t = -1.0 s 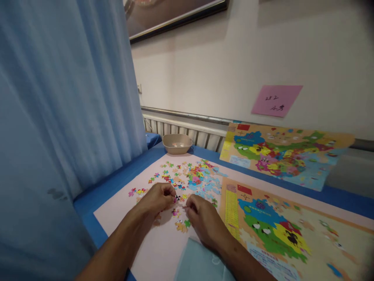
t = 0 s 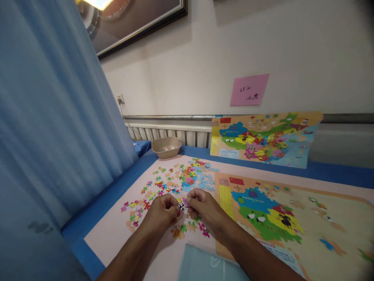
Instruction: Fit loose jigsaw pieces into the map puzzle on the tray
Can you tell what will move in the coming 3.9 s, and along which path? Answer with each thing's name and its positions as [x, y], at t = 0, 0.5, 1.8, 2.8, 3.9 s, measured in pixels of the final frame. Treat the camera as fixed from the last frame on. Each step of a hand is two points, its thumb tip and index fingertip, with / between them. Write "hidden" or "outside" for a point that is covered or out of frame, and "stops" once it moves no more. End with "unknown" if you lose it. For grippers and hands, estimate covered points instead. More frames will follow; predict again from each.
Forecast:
left hand: [179, 209]/[176, 209] [179, 209]/[177, 208] [181, 207]/[178, 208] [183, 203]/[178, 204] [184, 202]/[178, 206]
right hand: [185, 199]/[187, 201] [185, 200]/[187, 200] [185, 199]/[186, 198] [188, 204]/[182, 193] [187, 210]/[179, 196]

